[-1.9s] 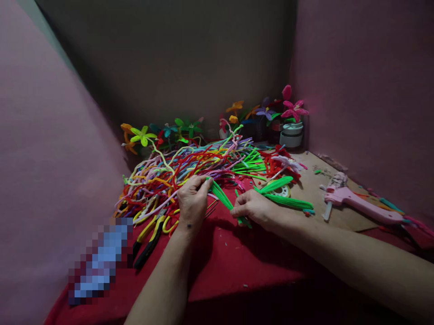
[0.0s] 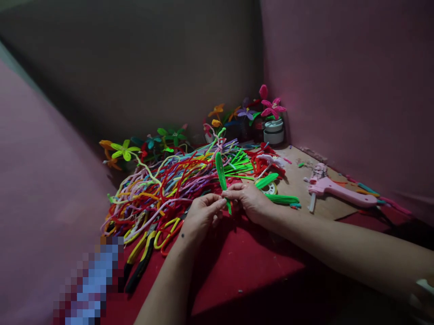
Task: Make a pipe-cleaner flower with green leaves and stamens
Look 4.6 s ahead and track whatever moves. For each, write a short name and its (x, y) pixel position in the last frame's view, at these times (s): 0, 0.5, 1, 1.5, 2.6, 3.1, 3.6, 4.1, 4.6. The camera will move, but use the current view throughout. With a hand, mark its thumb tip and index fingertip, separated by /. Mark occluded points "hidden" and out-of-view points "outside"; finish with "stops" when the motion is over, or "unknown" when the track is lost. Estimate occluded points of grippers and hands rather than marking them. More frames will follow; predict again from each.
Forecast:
green pipe-cleaner leaf: (222, 179) (219, 185) (212, 199) (218, 203) (218, 212) (227, 187) (224, 171) (268, 177) (268, 173)
green pipe-cleaner leaf: (281, 200) (281, 200) (281, 200) (281, 200) (281, 200) (281, 200) (281, 200) (281, 200) (273, 185)
left hand: (228, 200)/(226, 206) (220, 196)/(219, 196) (215, 195)/(212, 198) (221, 198)/(218, 205) (210, 191)/(203, 203) (207, 188)/(209, 189) (221, 194)/(219, 197) (251, 191)/(251, 188) (249, 188)/(250, 189)
right hand: (221, 194)/(228, 197) (220, 201)/(227, 201) (217, 215)/(224, 216) (220, 217)/(232, 218) (217, 225)/(231, 224) (219, 204)/(230, 211) (225, 196)/(227, 198) (214, 251)/(224, 250) (214, 254)/(224, 254)

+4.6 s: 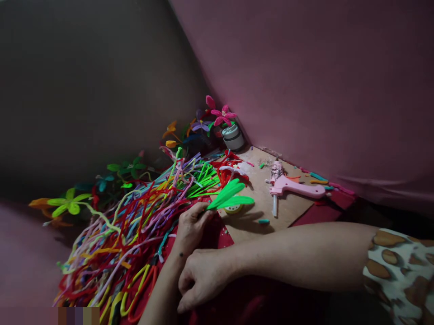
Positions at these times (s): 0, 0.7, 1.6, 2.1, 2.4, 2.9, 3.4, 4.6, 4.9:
green pipe-cleaner leaf: (224, 193) (193, 190) (195, 190) (196, 190) (194, 192) stops
green pipe-cleaner leaf: (231, 193) (200, 187) (201, 188) (201, 188) (200, 191) stops
green pipe-cleaner leaf: (236, 201) (207, 188) (205, 190) (204, 191) (201, 197) (199, 213) stops
lavender pipe-cleaner flower: (237, 169) (237, 169) (237, 169) (234, 165) (233, 164) (229, 162) (228, 158) (213, 161) (216, 161)
roll of clear yellowish tape: (233, 207) (233, 207) (231, 207) (230, 208) (232, 209) (221, 206) (225, 202) (217, 204) (223, 207)
left hand: (214, 211)/(216, 210) (204, 203)/(200, 213) unknown
right hand: (180, 312)/(195, 303) (181, 316)/(194, 304) (198, 221)/(201, 227) (221, 201)/(224, 198) (223, 205)/(213, 198) (211, 198)/(212, 200) (210, 194)/(214, 192) (213, 198)/(204, 197) (211, 199)/(207, 200)

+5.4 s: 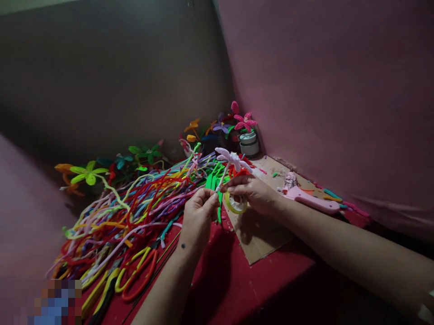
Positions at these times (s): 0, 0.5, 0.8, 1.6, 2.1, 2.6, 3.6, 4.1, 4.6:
lavender pipe-cleaner flower: (233, 161) (235, 161) (235, 161) (234, 160) (234, 160) (221, 155) (229, 159) stops
roll of clear yellowish tape: (236, 201) (238, 202) (241, 204) (233, 207) (232, 202) (223, 203) (226, 206) (227, 207) (233, 205)
left hand: (220, 194)/(216, 201) (219, 194)/(217, 200) (220, 194)/(218, 201) (225, 195)/(223, 200) (228, 198)/(227, 201) (216, 192)/(217, 196) (217, 193)/(219, 201) (222, 195)/(218, 201) (217, 195)/(217, 201)
right hand: (229, 192)/(226, 191) (234, 194)/(229, 187) (226, 194)/(228, 192) (225, 190)/(223, 192) (225, 188)/(224, 191) (216, 189)/(213, 184) (218, 193)/(216, 196) (219, 191)/(218, 195) (220, 195)/(216, 188)

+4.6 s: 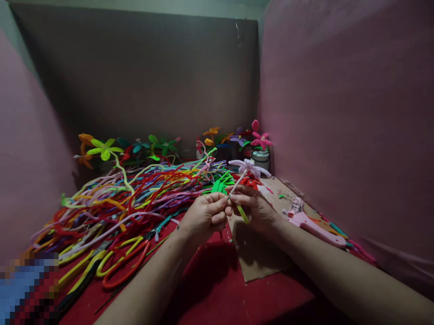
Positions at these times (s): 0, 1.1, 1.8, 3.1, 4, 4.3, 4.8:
green pipe-cleaner leaf: (215, 187) (215, 187) (215, 187) (215, 187) (215, 187) (211, 183) (213, 174)
lavender pipe-cleaner flower: (248, 168) (251, 162) (254, 161) (254, 158) (254, 157) (250, 161) (244, 166)
roll of clear yellowish tape: (242, 212) (242, 212) (244, 209) (247, 205) (252, 199) (250, 202) (246, 208)
left hand: (230, 198)/(228, 205) (231, 203)/(232, 209) (232, 204)/(231, 208) (228, 205)/(235, 213) (208, 204)/(207, 208) (210, 197)/(210, 200) (222, 195)/(223, 195)
right hand: (232, 199)/(229, 192) (233, 197)/(232, 197) (236, 195)/(236, 193) (236, 194)/(233, 197) (238, 186)/(239, 190) (236, 189)/(235, 193) (232, 195)/(231, 198)

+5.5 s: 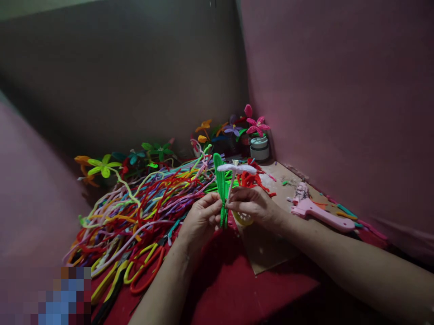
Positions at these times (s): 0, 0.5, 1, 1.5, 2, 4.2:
left hand: (225, 201)/(223, 201) (229, 205)/(232, 201) (233, 203)/(232, 202) (231, 202)/(229, 208) (229, 204)/(230, 207) (231, 203)/(233, 208)
right hand: (229, 207)/(227, 209) (229, 201)/(228, 207) (232, 203)/(229, 206) (233, 203)/(231, 205) (232, 203)/(229, 205) (233, 197)/(234, 201)

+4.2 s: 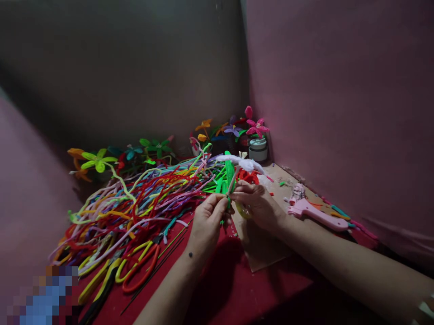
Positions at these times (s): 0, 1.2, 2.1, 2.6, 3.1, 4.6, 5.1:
green pipe-cleaner leaf: (229, 173) (251, 181) (249, 186) (235, 177) (234, 173) (235, 176) (238, 177)
lavender pipe-cleaner flower: (241, 163) (242, 163) (244, 163) (251, 167) (251, 166) (256, 171) (244, 156)
left hand: (230, 200)/(232, 206) (229, 204)/(232, 211) (228, 206)/(231, 207) (228, 207)/(229, 215) (231, 207)/(233, 209) (228, 208)/(231, 211) (227, 203)/(227, 211)

